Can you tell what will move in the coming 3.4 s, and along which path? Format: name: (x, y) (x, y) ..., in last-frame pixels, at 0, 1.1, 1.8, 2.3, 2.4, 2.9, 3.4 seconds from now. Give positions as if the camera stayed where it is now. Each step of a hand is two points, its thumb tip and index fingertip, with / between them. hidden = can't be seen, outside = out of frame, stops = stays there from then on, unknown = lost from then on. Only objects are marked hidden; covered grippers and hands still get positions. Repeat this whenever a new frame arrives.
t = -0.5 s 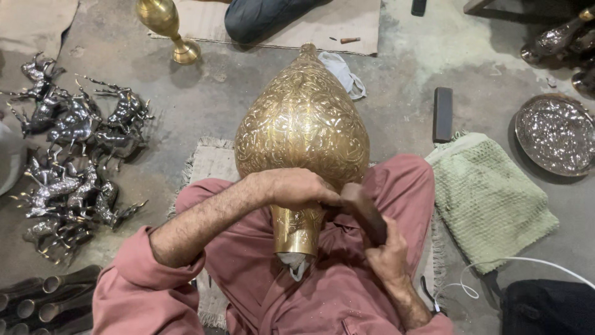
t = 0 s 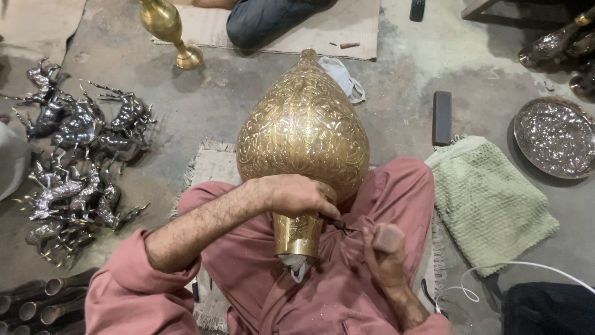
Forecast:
dark wooden striking stick: (387, 244) (324, 172) (327, 188) (307, 178) (316, 174) (318, 148) (348, 118)
small metal engraving chisel: (335, 221) (280, 209) hidden hidden hidden (285, 191) (262, 187)
left hand: (319, 216)/(338, 218) (294, 212)/(279, 202) (288, 217)/(283, 201) (297, 205)/(295, 194) (294, 206)/(295, 193) (291, 203)/(283, 181) (271, 196)/(264, 176)
right hand: (365, 226)/(369, 221) (365, 170)/(357, 156) (347, 185)/(343, 170) (339, 178)/(337, 165) (353, 168)/(345, 156) (372, 158)/(355, 136) (354, 162)/(362, 136)

